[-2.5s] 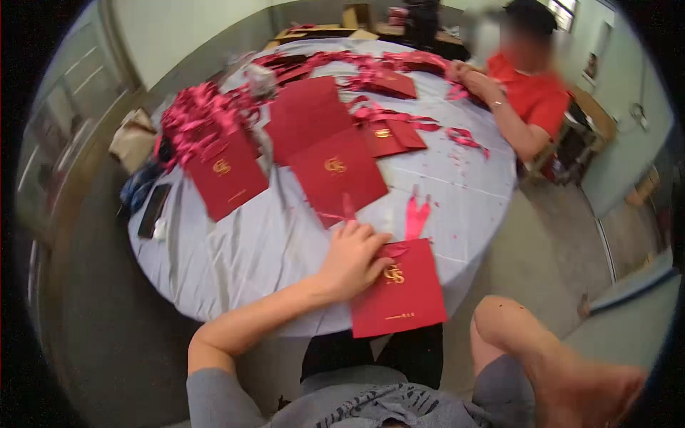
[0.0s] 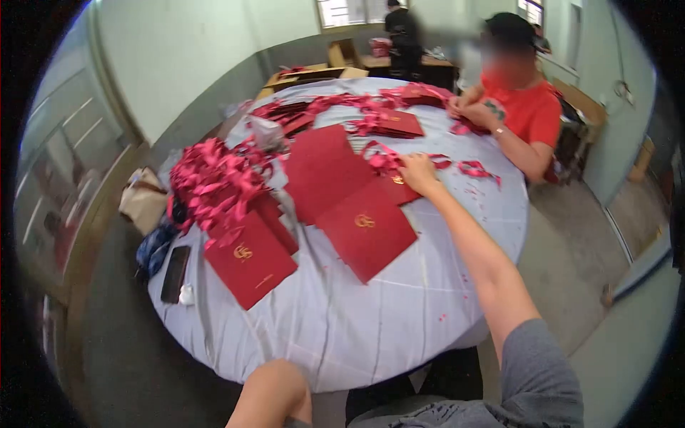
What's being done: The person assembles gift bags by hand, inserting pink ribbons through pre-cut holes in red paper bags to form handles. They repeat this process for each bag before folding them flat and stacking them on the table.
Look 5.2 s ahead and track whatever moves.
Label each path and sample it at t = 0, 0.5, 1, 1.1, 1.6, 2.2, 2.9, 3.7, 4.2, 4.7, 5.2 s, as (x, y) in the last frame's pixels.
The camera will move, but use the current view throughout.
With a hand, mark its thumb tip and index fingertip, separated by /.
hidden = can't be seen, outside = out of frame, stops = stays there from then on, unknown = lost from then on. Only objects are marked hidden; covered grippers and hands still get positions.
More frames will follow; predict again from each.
red paper gift bag with gold logo: (367, 229) (367, 229) (367, 229) (367, 229) (371, 233) (394, 239) (434, 277) (409, 272) (416, 276) (426, 279) (425, 277)
pink satin ribbon: (439, 162) (452, 189) (472, 235) (472, 260) (470, 276) (461, 265) (499, 278) (455, 249) (419, 268) (425, 279) (419, 283)

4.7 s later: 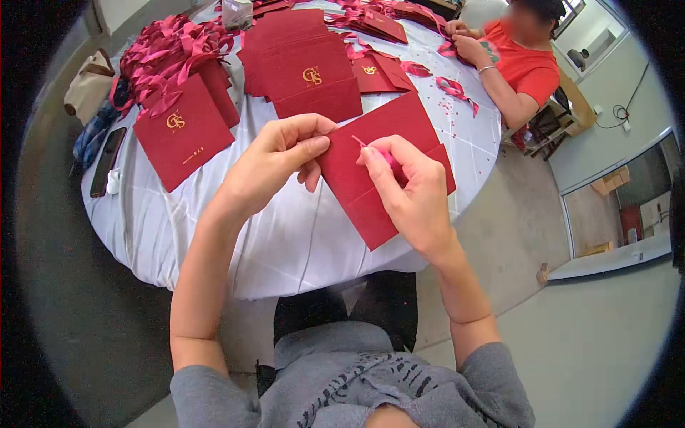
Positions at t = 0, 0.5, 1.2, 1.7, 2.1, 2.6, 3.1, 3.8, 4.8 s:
red paper gift bag with gold logo: (385, 169) (385, 165) (390, 142) (388, 136) (369, 158) (398, 164) (404, 166) (411, 167) (396, 151)
pink satin ribbon: (389, 160) (379, 165) (390, 164) (389, 162) (395, 180) (406, 199) (415, 205) (404, 186) (381, 165)
left hand: (330, 140)/(341, 140) (334, 142)/(344, 142) (343, 155)/(353, 132) (346, 158)/(361, 132) (345, 157)/(356, 123) (369, 161)/(373, 137) (388, 169)/(386, 155) (386, 170)/(385, 157) (362, 145)/(368, 131)
right hand: (368, 153)/(367, 158) (358, 161)/(366, 162) (364, 155)/(370, 167) (362, 147)/(362, 152) (387, 132)/(401, 120) (389, 139)/(385, 140) (392, 122)/(394, 125) (382, 116)/(381, 116) (394, 199)/(402, 191)

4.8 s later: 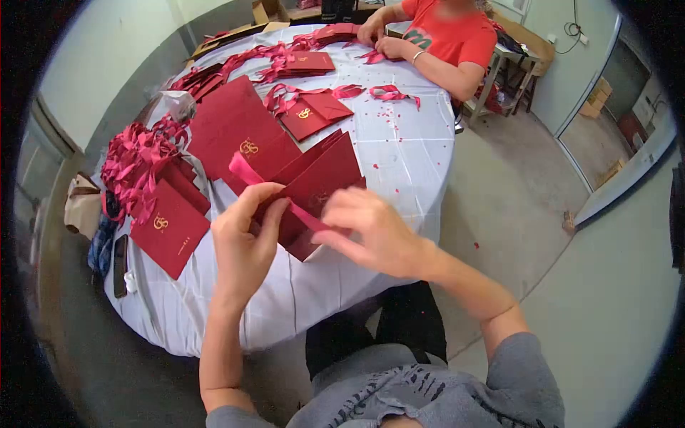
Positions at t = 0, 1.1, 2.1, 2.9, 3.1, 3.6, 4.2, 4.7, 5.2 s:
red paper gift bag with gold logo: (312, 195) (310, 202) (338, 219) (346, 212) (341, 205) (354, 207) (359, 222) (369, 221) (372, 212)
pink satin ribbon: (300, 214) (341, 231) (343, 256) (374, 254) (358, 267) (366, 259) (389, 253) (397, 248) (366, 151)
left hand: (280, 203)/(279, 190) (297, 181)/(295, 152) (322, 188)/(324, 170) (334, 206)/(340, 186) (338, 206)/(348, 187) (344, 212)/(352, 182) (365, 226)/(368, 215) (362, 220)/(367, 213) (355, 212)/(360, 207)
right hand: (319, 238)/(329, 227) (425, 258)/(421, 246) (372, 200)/(363, 192) (362, 204)/(365, 210) (360, 203)/(363, 209) (368, 203)/(376, 178) (374, 204)/(376, 202) (366, 200)/(365, 198) (373, 76)/(368, 86)

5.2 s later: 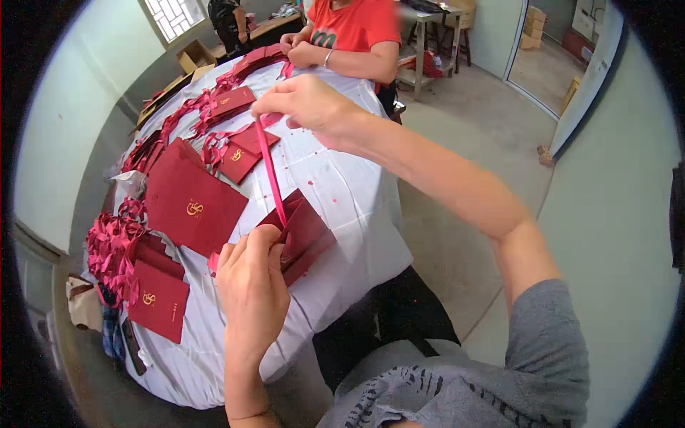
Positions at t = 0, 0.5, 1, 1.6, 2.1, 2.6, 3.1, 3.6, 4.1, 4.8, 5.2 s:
red paper gift bag with gold logo: (289, 240) (288, 243) (276, 252) (271, 262) (283, 281) (293, 288) (296, 292) hidden hidden (279, 280) (234, 262)
pink satin ribbon: (273, 182) (270, 191) (265, 201) (251, 248) (252, 243) (267, 255) (277, 242) (283, 231) (261, 255) (255, 249) (204, 216)
left hand: (275, 245)/(274, 240) (287, 245)/(276, 240) (281, 239)/(274, 239) (210, 260)/(222, 265) (222, 232)/(221, 238) (239, 244)/(238, 250) (329, 300)/(308, 258) unknown
right hand: (252, 111)/(254, 121) (271, 217)/(269, 225) (273, 215)/(274, 217) (255, 197)/(260, 206) (255, 215)/(260, 215) (266, 230)/(272, 227) (279, 229)/(279, 208) (263, 205)/(250, 185) (241, 245)/(243, 232) (308, 117)/(300, 107) (313, 120)/(311, 115)

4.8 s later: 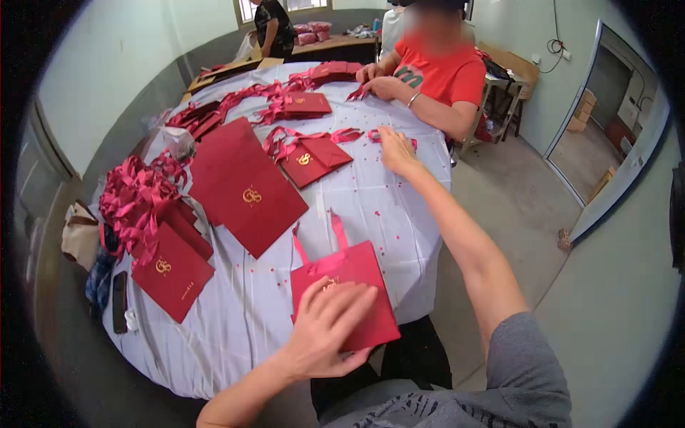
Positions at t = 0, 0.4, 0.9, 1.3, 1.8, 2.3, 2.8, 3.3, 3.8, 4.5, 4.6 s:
red paper gift bag with gold logo: (342, 300) (291, 267) (293, 278) (297, 279) (314, 269) (311, 263) (330, 258) (327, 269) (330, 269) (310, 251) (307, 252)
pink satin ribbon: (326, 262) (275, 209) (267, 220) (269, 213) (353, 227) (343, 219) (319, 192) (314, 209) (316, 208) (304, 194) (299, 195)
pink satin ribbon: (385, 137) (391, 142) (364, 255) (371, 242) (375, 235) (360, 233) (350, 252) (337, 260) (332, 263) (325, 273) (323, 270)
left hand: (365, 347)/(370, 289) (280, 294)/(237, 255) (266, 255)/(268, 239) (267, 254)/(265, 240) (298, 270)/(298, 259) (282, 267)/(280, 252) (277, 248)/(281, 242) (280, 256)/(287, 249) (281, 256)/(291, 250) (292, 272)/(289, 253) (291, 273)/(288, 254)
right hand: (384, 148)/(378, 136) (392, 153)/(391, 148) (322, 247)/(316, 244) (330, 263)/(326, 261) (346, 268)/(341, 259) (336, 261)/(330, 251) (323, 252)/(318, 243) (311, 258)/(314, 252) (309, 263)/(311, 259) stops

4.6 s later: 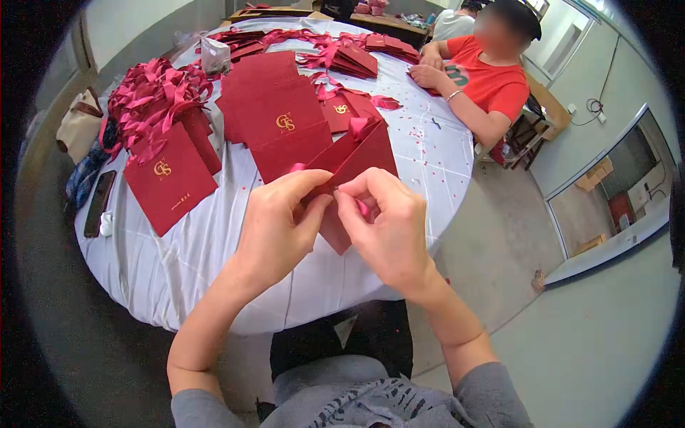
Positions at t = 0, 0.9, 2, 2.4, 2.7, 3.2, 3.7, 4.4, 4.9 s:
red paper gift bag with gold logo: (347, 186) (365, 183) (366, 195) (363, 194) (357, 215) (382, 210) (387, 210) (396, 208) (378, 208)
pink satin ribbon: (361, 127) (368, 130) (373, 138) (378, 135) (365, 147) (342, 168) (344, 168) (350, 179) hidden
pink satin ribbon: (362, 208) (351, 207) (369, 212) (376, 220) (370, 239) (384, 247) (379, 256) (360, 210) (371, 191)
left hand: (323, 203)/(325, 182) (322, 199)/(330, 179) (331, 198)/(334, 186) (331, 206)/(340, 186) (335, 209)/(342, 184) (347, 209)/(353, 192) (356, 207)/(355, 188) (363, 213)/(379, 195) (352, 204)/(361, 192)
right hand: (345, 198)/(354, 195) (333, 192)/(341, 188) (351, 200)/(362, 197) (351, 194)/(361, 176) (357, 195)/(361, 186) (357, 194)/(360, 190) (361, 179)/(358, 181) (329, 85)/(328, 94) (392, 193)/(407, 190)

